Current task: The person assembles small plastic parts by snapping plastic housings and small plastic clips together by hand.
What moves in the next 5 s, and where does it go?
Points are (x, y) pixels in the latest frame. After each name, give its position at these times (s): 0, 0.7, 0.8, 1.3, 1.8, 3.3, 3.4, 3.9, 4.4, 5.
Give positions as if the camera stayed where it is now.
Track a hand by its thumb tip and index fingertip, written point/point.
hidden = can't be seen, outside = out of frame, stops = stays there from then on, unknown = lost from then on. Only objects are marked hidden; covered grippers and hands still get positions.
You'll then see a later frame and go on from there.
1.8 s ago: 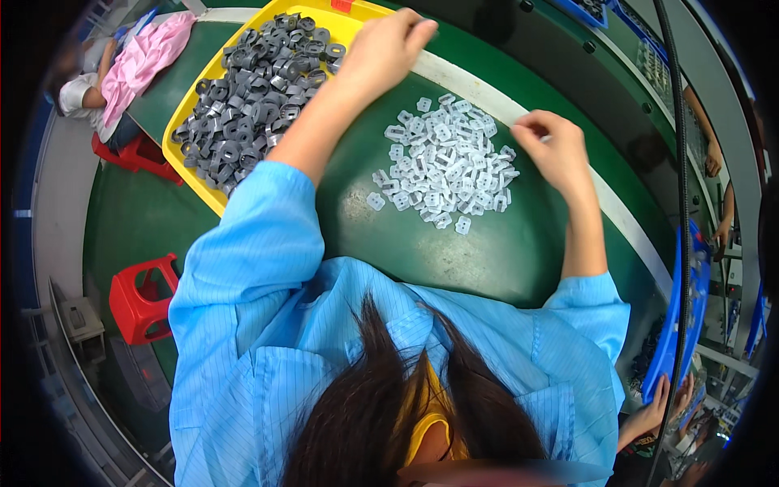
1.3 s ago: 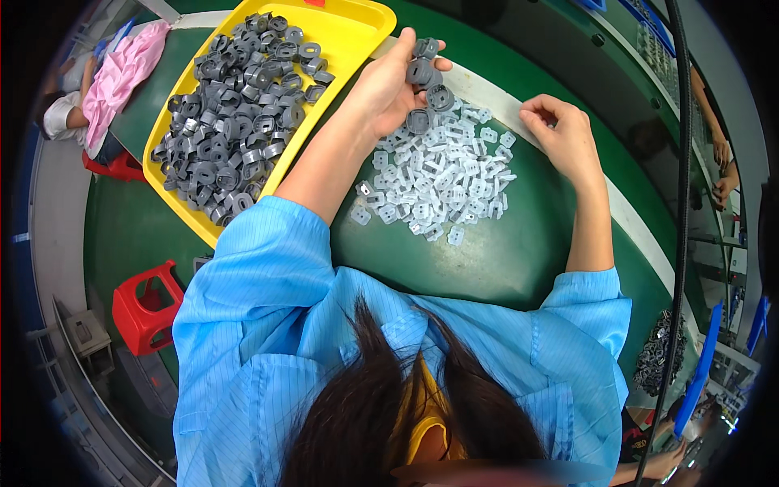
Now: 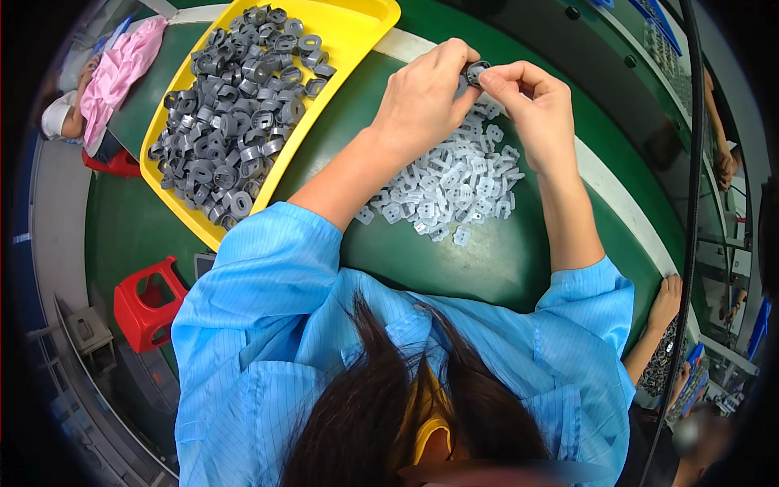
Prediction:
gray plastic housing: (476, 73) (497, 97) (503, 95) (520, 89) (517, 57) (597, 118) stops
gray plastic housing: hidden hidden hidden hidden (531, 72) (557, 103) (574, 119) (586, 134) (584, 81) (595, 110)
left hand: (474, 89)/(469, 59) (473, 104)/(482, 79) (474, 100)/(484, 75) (456, 91)/(471, 62) (452, 85)/(454, 58) (475, 101)/(474, 78) (469, 105)/(475, 78) (454, 102)/(467, 75) (437, 92)/(456, 67) (434, 47)/(445, 45)
right hand: (484, 77)/(487, 81) (480, 88)/(476, 84) (483, 84)/(484, 83) (500, 94)/(501, 80) (509, 60)/(516, 49) (482, 86)/(490, 75) (477, 89)/(475, 79) (473, 99)/(474, 86) (519, 71)/(526, 62) (511, 94)/(517, 91)

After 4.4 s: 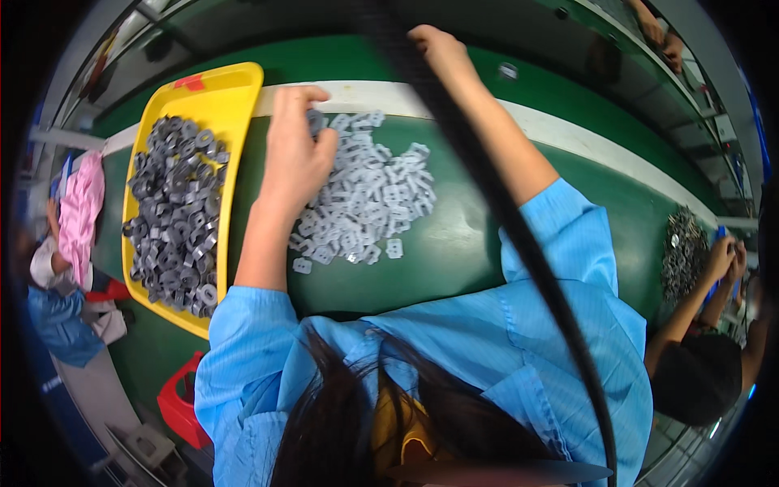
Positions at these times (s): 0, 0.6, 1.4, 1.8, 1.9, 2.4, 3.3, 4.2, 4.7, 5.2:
gray plastic housing: (419, 46) (420, 74) stops
gray plastic housing: hidden (286, 112) (314, 122) (310, 111) (307, 115) (337, 97) (469, 91) stops
gray plastic housing: hidden hidden hidden hidden hidden (301, 114) (330, 113) (292, 121) (309, 128) (312, 121)
left hand: (317, 130)/(319, 100) (294, 93)/(308, 82) (332, 97)/(344, 97) (323, 91)/(328, 92) (322, 92)/(330, 94) (341, 94)/(337, 86) (351, 109)/(346, 89) (344, 112)/(321, 94) (354, 121)/(339, 96) (357, 120)/(351, 92)
right hand: (394, 63)/(400, 50) (391, 90)/(398, 83) (352, 103)/(355, 95) (358, 98)/(358, 84) (357, 102)/(354, 84) (368, 83)/(359, 72) (390, 160)/(383, 145) (333, 99)/(341, 93) (345, 104)/(346, 104) (357, 100)/(344, 94)

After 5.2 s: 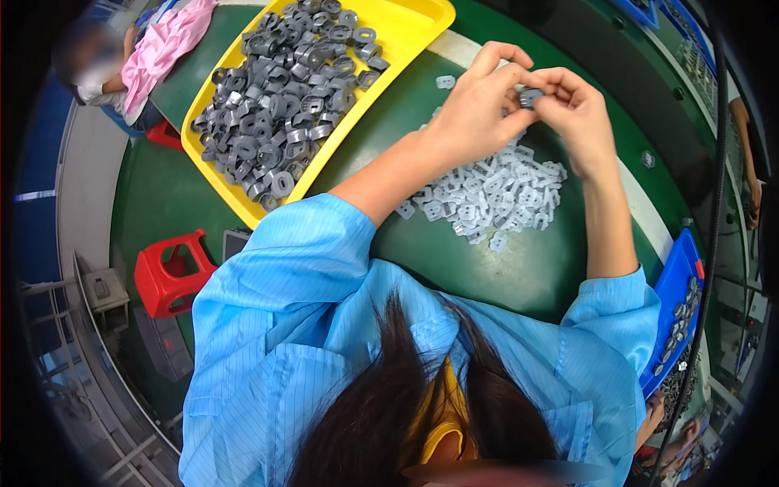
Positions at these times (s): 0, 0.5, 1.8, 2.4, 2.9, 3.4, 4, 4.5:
gray plastic housing: (529, 96) (586, 78) (635, 116) stops
gray plastic housing: hidden hidden (499, 65) (522, 86) (524, 91) (517, 73) (525, 98) (524, 82)
left hand: (529, 116)/(540, 90) (393, 52)/(425, 26) (481, 53)/(497, 64) (505, 72)/(503, 77) (514, 70)/(506, 81) (506, 71)/(512, 81) (517, 82)/(510, 89) (507, 59)/(519, 71)
right hand: (537, 99)/(527, 86) (584, 76)/(592, 66) (521, 77)/(521, 77) (517, 83)/(515, 73) (524, 90)/(521, 81) (527, 80)/(532, 77) (527, 98)/(522, 92) (524, 90)/(523, 70)

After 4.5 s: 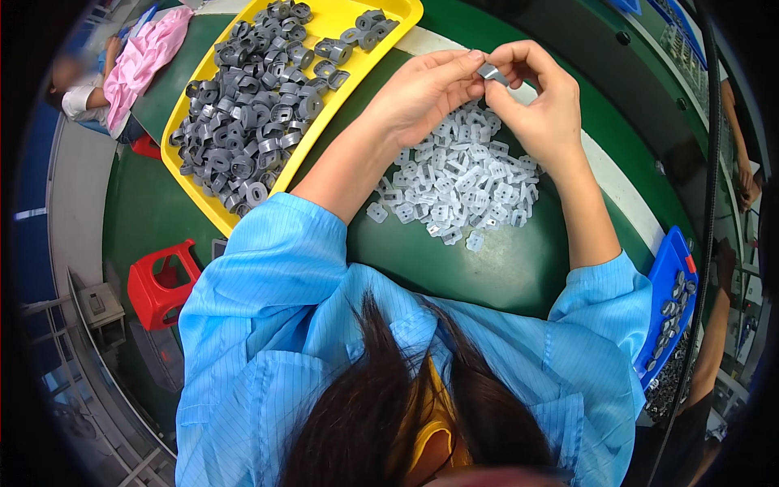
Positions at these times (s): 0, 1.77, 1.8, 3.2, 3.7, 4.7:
gray plastic housing: (492, 74) (671, 200) stops
gray plastic housing: hidden (476, 79) (478, 78) (493, 96) (510, 102) hidden
left hand: (477, 52)/(492, 64) (487, 93)/(478, 58) (491, 94)/(479, 61) (491, 111)/(501, 85) (510, 114)/(510, 88) (388, 21)/(369, 8)
right hand: (496, 82)/(494, 61) (509, 90)/(510, 87) (502, 84)/(502, 83) (499, 99)/(494, 84) (514, 100)/(502, 81) (524, 75)/(522, 67)

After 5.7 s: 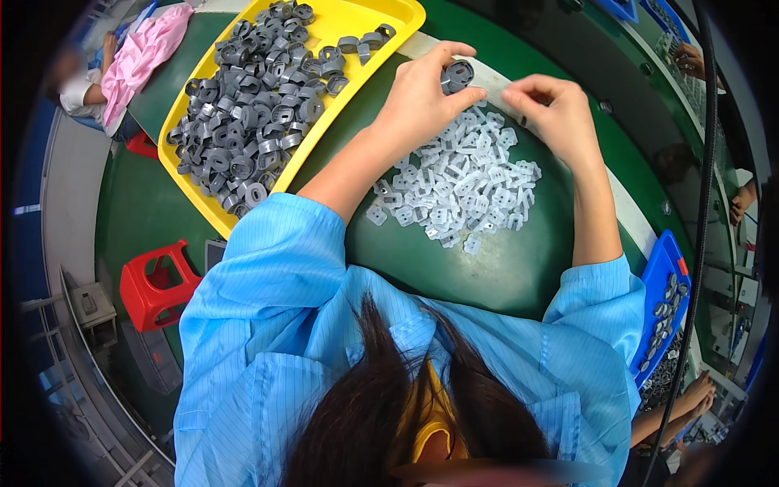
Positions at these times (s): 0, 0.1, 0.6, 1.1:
gray plastic housing: (459, 73) (464, 75) (478, 82) (495, 97)
small white plastic clip: (502, 95) (496, 75) hidden hidden
left hand: (481, 96)/(467, 51) (485, 96)/(469, 52) (485, 100)/(480, 52) (491, 113)/(500, 83)
right hand: (503, 104)/(510, 100) (502, 83)/(502, 81) (483, 83)/(487, 80) (504, 97)/(501, 90)

